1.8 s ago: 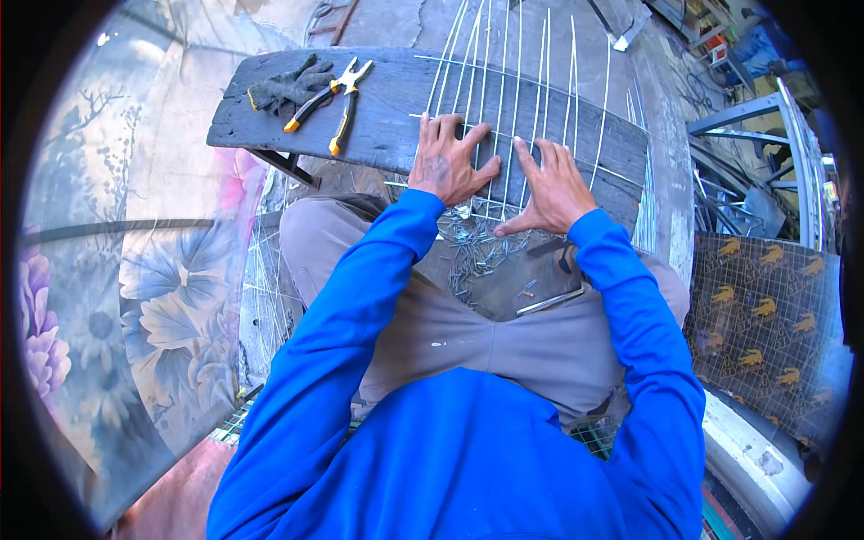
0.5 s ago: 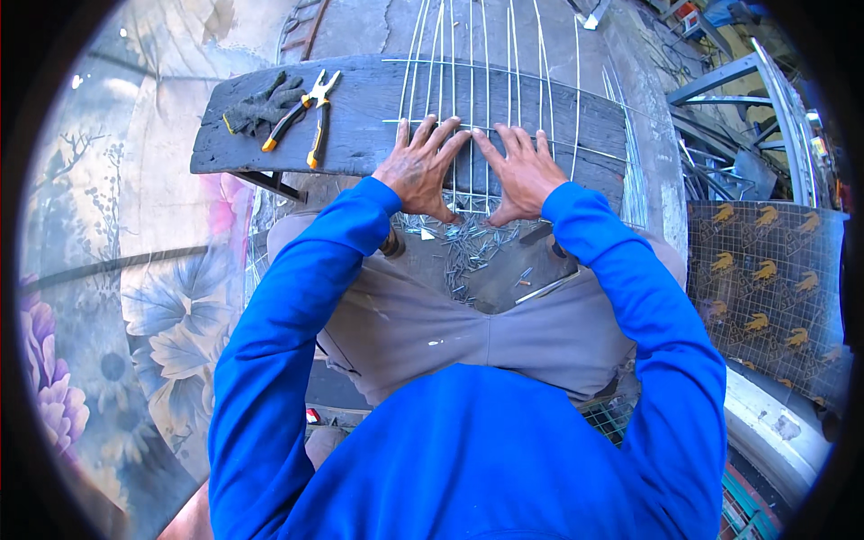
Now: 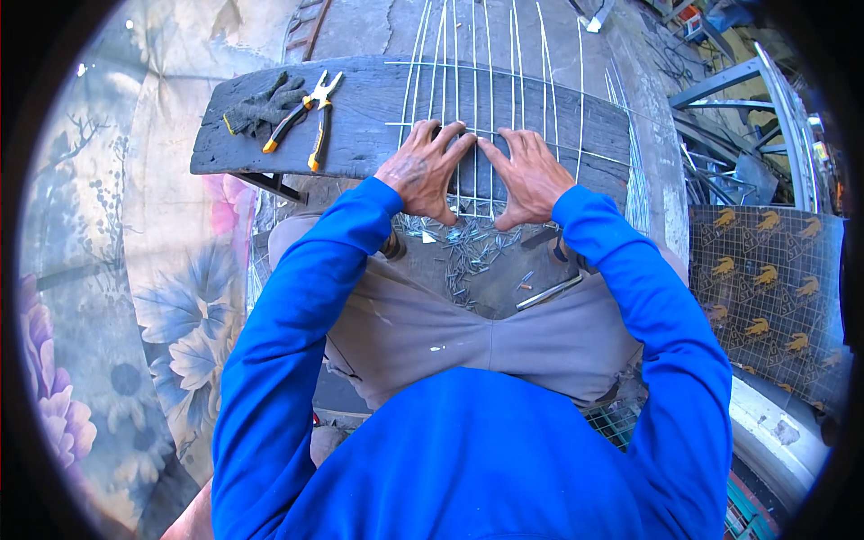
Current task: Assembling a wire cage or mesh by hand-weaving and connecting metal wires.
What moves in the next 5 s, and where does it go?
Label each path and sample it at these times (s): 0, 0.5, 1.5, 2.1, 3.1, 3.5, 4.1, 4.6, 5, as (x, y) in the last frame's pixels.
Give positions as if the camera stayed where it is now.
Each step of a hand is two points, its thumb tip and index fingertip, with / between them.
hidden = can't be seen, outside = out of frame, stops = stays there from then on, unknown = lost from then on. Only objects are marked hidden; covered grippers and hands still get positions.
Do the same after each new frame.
left hand: (452, 214)/(470, 134) (455, 234)/(478, 140) (429, 216)/(454, 136) (454, 222)/(495, 149) (455, 217)/(496, 155) (423, 230)/(443, 135) (419, 207)/(428, 134) (420, 210)/(427, 145) (438, 233)/(453, 145)
right hand: (502, 218)/(486, 137) (500, 230)/(496, 138) (545, 225)/(544, 138) (526, 230)/(516, 139) (539, 222)/(516, 141) (491, 232)/(488, 127) (450, 214)/(440, 131) (451, 214)/(441, 142) (494, 231)/(497, 135)

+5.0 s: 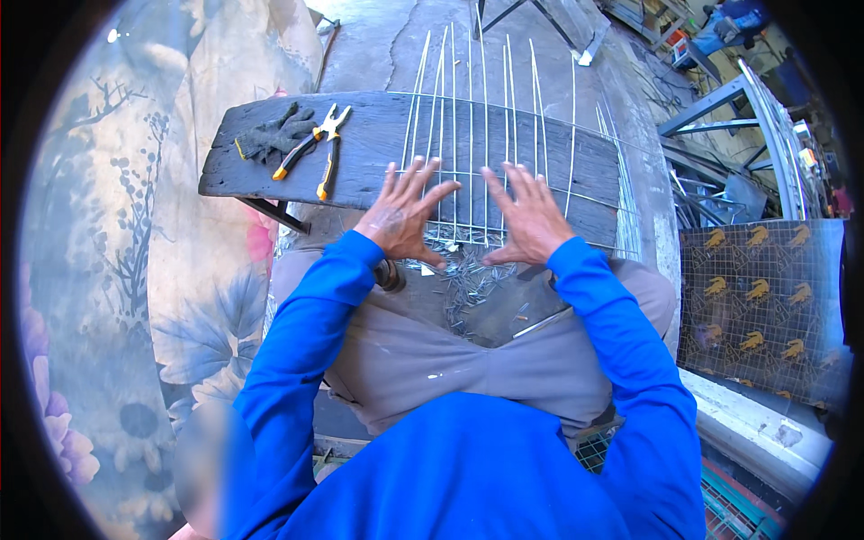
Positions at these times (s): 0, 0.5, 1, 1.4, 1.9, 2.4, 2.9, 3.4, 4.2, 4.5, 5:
wire mesh panel: (487, 146) (489, 149) (488, 146) (484, 149) (489, 147) (495, 145) (492, 143) (490, 145) (489, 146) (483, 144) (464, 148)
left hand: (435, 262)/(449, 179) (477, 246)/(486, 180) (477, 243)/(489, 181) (474, 246)/(485, 183) (487, 261)/(502, 187) (497, 250)/(511, 193) (496, 248)/(511, 195) (465, 260)/(477, 181) (444, 238)/(455, 179) (434, 246)/(448, 181) (429, 244)/(444, 185)
right hand: (487, 260)/(490, 169) (496, 250)/(501, 170) (498, 244)/(492, 175) (497, 245)/(489, 179) (529, 254)/(541, 178) (515, 254)/(523, 188) (517, 252)/(521, 194) (501, 257)/(509, 184) (460, 246)/(467, 175) (453, 246)/(464, 181) (454, 245)/(459, 182)

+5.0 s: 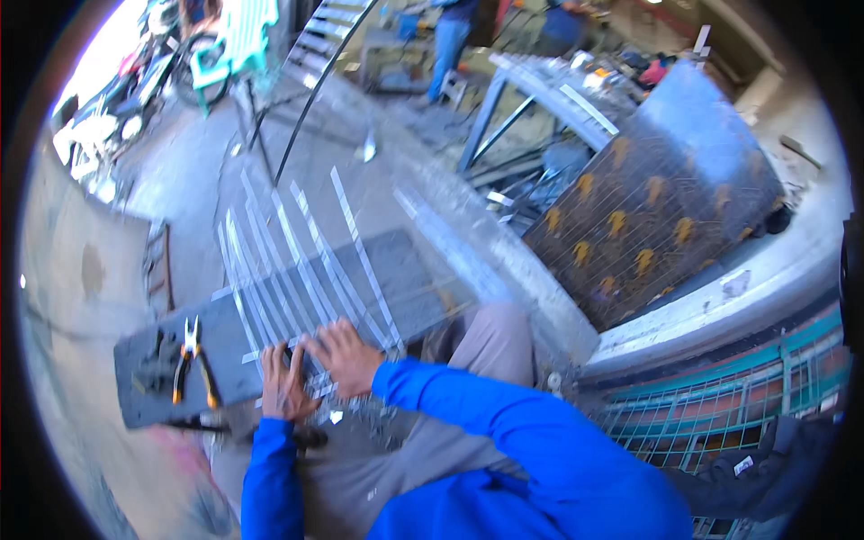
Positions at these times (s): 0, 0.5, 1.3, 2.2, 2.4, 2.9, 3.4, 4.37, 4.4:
left hand: (317, 395)/(299, 343) (324, 386)/(305, 336) (322, 389)/(274, 340) (349, 396)/(290, 334) (349, 384)/(300, 332) (329, 382)/(303, 333) (349, 385)/(304, 333) (341, 377)/(314, 330) (341, 376)/(314, 330)
right hand: (337, 385)/(308, 336) (340, 380)/(311, 330) (380, 363)/(354, 311) (365, 389)/(346, 313) (353, 386)/(340, 314) stops

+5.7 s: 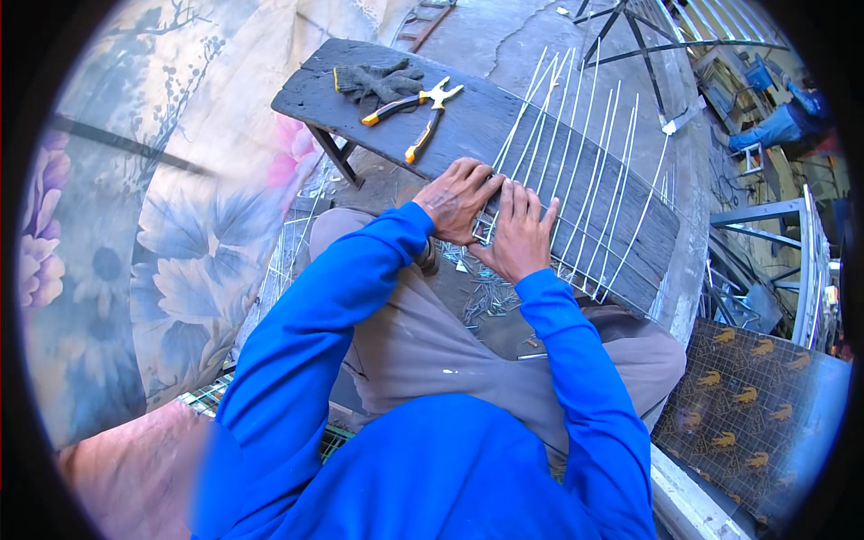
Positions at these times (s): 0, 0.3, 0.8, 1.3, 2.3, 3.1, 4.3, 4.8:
left hand: (478, 227)/(501, 177) (472, 232)/(496, 180) (484, 231)/(498, 181) (475, 222)/(491, 183) (545, 261)/(574, 218) (546, 258)/(578, 229) (487, 235)/(497, 186) (485, 259)/(495, 183)
right hand: (471, 246)/(509, 182) (467, 249)/(506, 188) (476, 240)/(507, 186) (477, 233)/(502, 190) (555, 268)/(583, 222) (562, 267)/(583, 234) (574, 283)/(605, 246) (528, 276)/(569, 217)

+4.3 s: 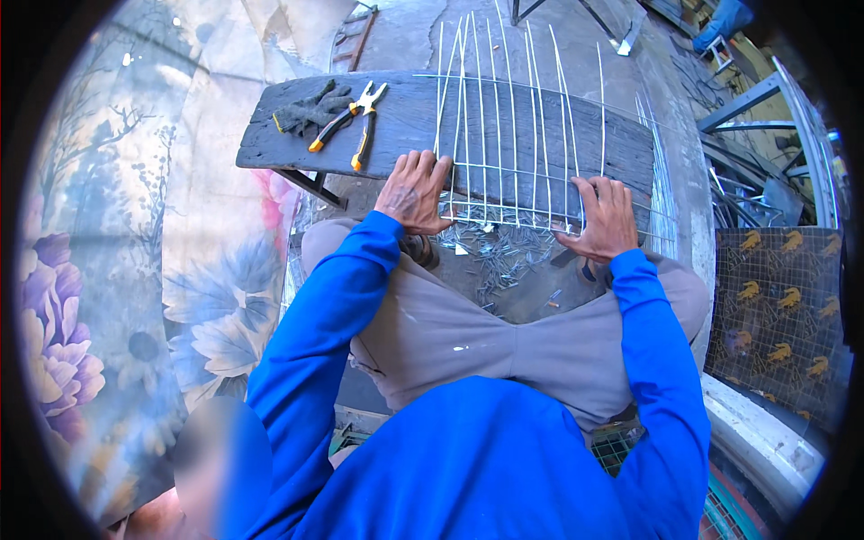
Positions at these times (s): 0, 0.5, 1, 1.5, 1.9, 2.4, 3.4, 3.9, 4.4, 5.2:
left hand: (455, 210)/(446, 161) (462, 233)/(443, 158) (470, 222)/(463, 158) (476, 222)/(466, 164) (467, 207)/(464, 163) (470, 208)/(465, 165) (474, 208)/(467, 165) (480, 207)/(475, 170) (465, 228)/(445, 172) (443, 182)/(416, 153)
right hand: (559, 229)/(577, 181) (506, 236)/(523, 164) (484, 215)/(482, 159) (484, 221)/(487, 163) (481, 212)/(485, 163) (478, 212)/(485, 165) (480, 210)/(487, 170) (494, 215)/(496, 169) (504, 263)/(513, 245) (477, 276)/(481, 268)

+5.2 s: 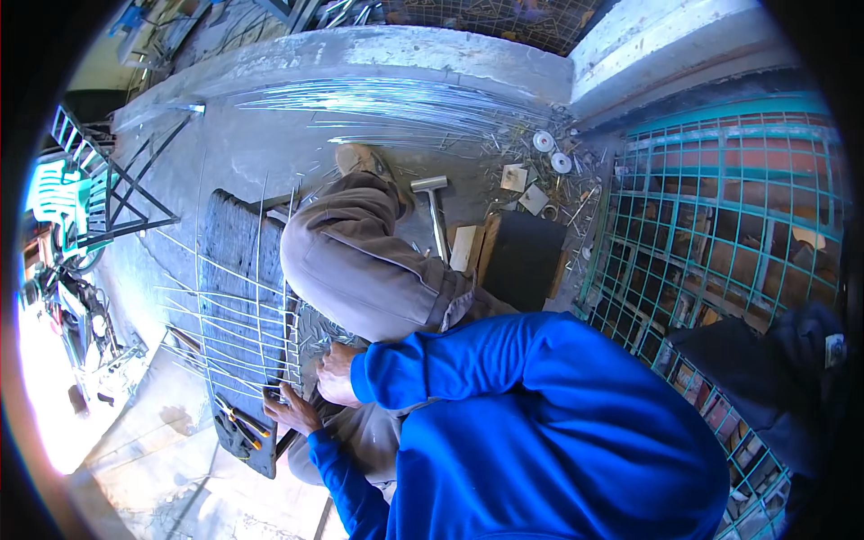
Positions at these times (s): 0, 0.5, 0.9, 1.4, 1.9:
wire mesh panel: (240, 308) (241, 309) (243, 310) (248, 327) (238, 330)
left hand: (278, 384)/(261, 391) (287, 386)/(270, 390) (284, 385)/(265, 391) (321, 318)/(286, 319) (305, 302)/(284, 303)
right hand: (342, 393)/(340, 383) (354, 400)/(350, 386) (367, 383)/(359, 368) (380, 320)/(368, 298) (385, 287)/(384, 266)

